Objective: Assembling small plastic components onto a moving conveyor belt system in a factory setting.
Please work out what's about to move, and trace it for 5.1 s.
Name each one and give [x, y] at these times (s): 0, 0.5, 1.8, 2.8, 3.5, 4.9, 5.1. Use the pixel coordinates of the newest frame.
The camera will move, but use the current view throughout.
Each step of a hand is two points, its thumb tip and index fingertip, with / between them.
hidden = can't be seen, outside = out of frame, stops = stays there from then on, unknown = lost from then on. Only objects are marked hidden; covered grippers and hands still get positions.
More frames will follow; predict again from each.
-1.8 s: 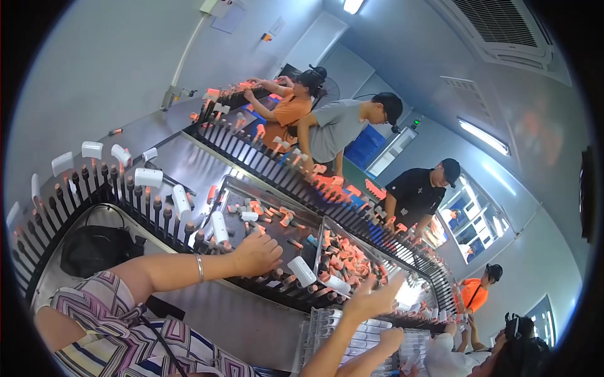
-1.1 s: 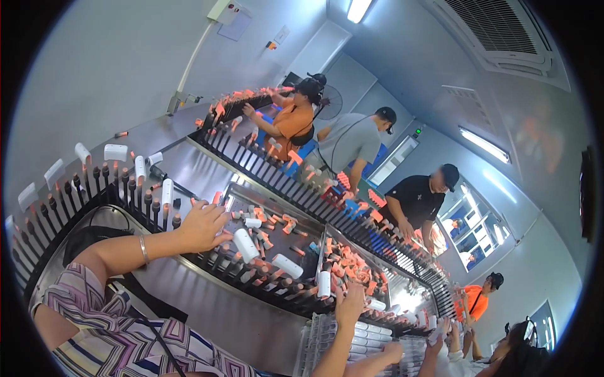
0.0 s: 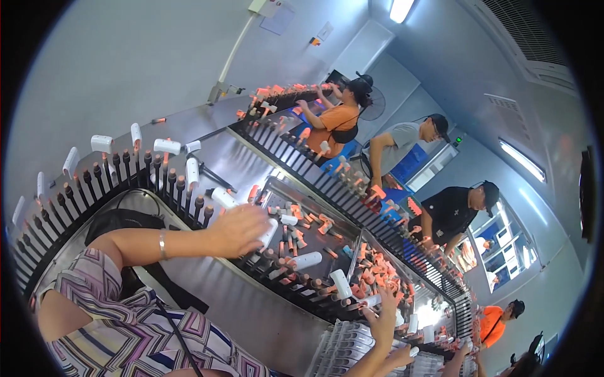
left hand: [260, 246]/[267, 227] [315, 292]/[316, 290] [140, 164]/[145, 142] [139, 154]/[142, 121] [160, 197]/[158, 180] [190, 203]/[197, 185] [214, 212]/[222, 185]
right hand: [365, 311]/[382, 289] [313, 282]/[329, 275] [184, 195]/[207, 171] [212, 214]/[242, 202] [165, 235]/[183, 206] [248, 266]/[279, 244] [327, 275]/[373, 272]

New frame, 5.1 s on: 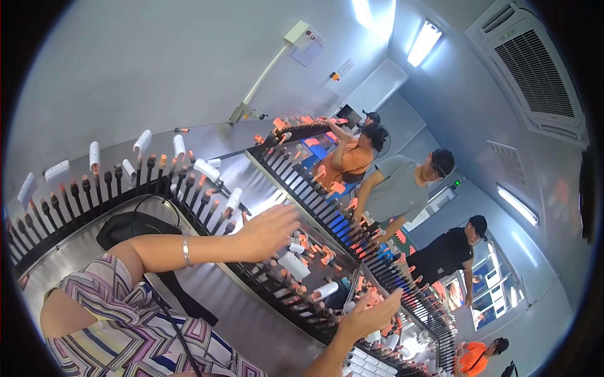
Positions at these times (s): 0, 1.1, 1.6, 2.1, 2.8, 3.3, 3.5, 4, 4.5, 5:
left hand: [286, 243]/[297, 224] [326, 268]/[340, 248] [331, 288]/[338, 268] [320, 264]/[334, 245] [341, 297]/[347, 286] [312, 269]/[322, 259] [304, 262]/[321, 247] [332, 279]/[345, 258] [304, 256]/[315, 241] [288, 238]/[302, 215]
right hand: [364, 291]/[396, 288] [369, 308]/[377, 308] [358, 310]/[378, 301] [407, 317]/[425, 315] [354, 305]/[370, 298] [371, 318]/[389, 313] [400, 312]/[417, 309] [394, 309]/[415, 307] [399, 316]/[412, 312] [412, 328]/[428, 327]

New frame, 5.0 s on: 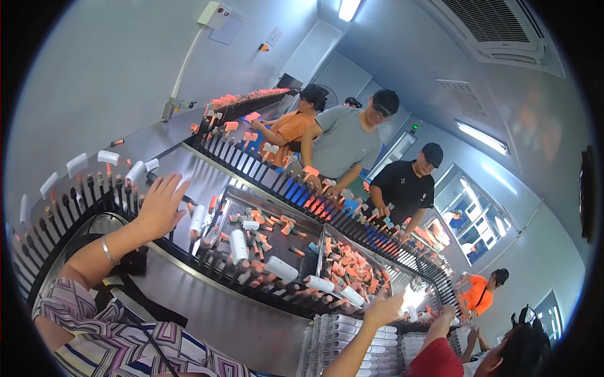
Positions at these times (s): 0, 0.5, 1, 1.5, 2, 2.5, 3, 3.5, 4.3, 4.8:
left hand: [182, 215]/[187, 185] [296, 300]/[313, 282] unknown
right hand: [380, 293]/[401, 289] [335, 296]/[353, 286] [382, 288]/[407, 284] [382, 289]/[402, 288] [328, 283]/[344, 280] [355, 292]/[371, 283] [315, 281]/[332, 269] [364, 280]/[380, 274] [281, 271]/[297, 261] [276, 277]/[297, 267]

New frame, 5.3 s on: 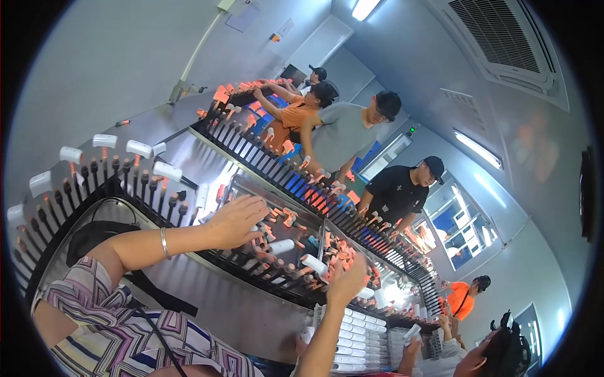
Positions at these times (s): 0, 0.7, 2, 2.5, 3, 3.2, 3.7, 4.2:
left hand: [256, 237]/[260, 215] [276, 238]/[289, 216] [344, 280]/[339, 269] [300, 276]/[290, 265] [216, 224]/[210, 207] [182, 198]/[182, 181] [204, 205]/[213, 192] [186, 187]/[189, 177]
right hand: [339, 263]/[357, 257] [360, 272]/[379, 267] [343, 287]/[367, 276] [305, 286]/[331, 274] [224, 231]/[246, 222] [201, 215]/[229, 198] [236, 224]/[263, 216] [261, 237]/[282, 232]

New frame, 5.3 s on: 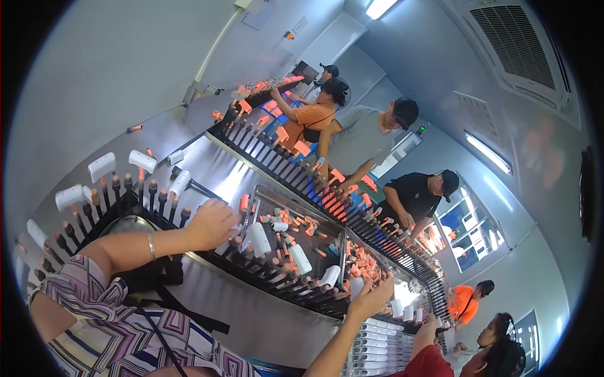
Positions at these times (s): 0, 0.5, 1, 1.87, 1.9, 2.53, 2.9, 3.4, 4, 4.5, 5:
left hand: [233, 234]/[234, 222] [201, 206]/[202, 189] [271, 247]/[281, 232] [262, 260]/[258, 242] [259, 258]/[257, 240] [341, 301]/[352, 281] [355, 296]/[360, 280] [337, 279]/[341, 261] [324, 259]/[323, 252] [300, 249]/[295, 237] [284, 235]/[279, 221]
right hand: [360, 282]/[382, 277] [361, 295]/[382, 288] [358, 292]/[379, 285] [343, 288]/[367, 279] [351, 289]/[375, 281] [348, 300]/[370, 287] [363, 291]/[379, 281] [369, 290]/[379, 285] [346, 244]/[345, 239] [304, 256]/[305, 250] [306, 261]/[303, 260]

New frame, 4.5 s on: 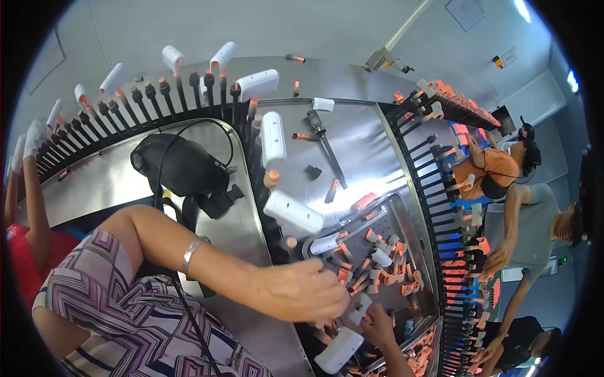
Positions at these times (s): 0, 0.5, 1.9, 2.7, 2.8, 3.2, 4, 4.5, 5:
bunch of grey and orange plastic holders: [359, 308] [341, 312] [273, 366] [262, 356] stops
left hand: [327, 322]/[341, 295] [315, 275]/[331, 239] [272, 374]/[297, 354] outside outside/[333, 363] [362, 292]/[358, 283] [292, 268]/[282, 245] [222, 130]/[222, 117] [126, 60]/[151, 27]
right hand: [354, 320]/[363, 314] [348, 328]/[348, 323] outside outside outside [432, 336]/[438, 340] [378, 273]/[396, 264] [345, 274]/[346, 273] unknown

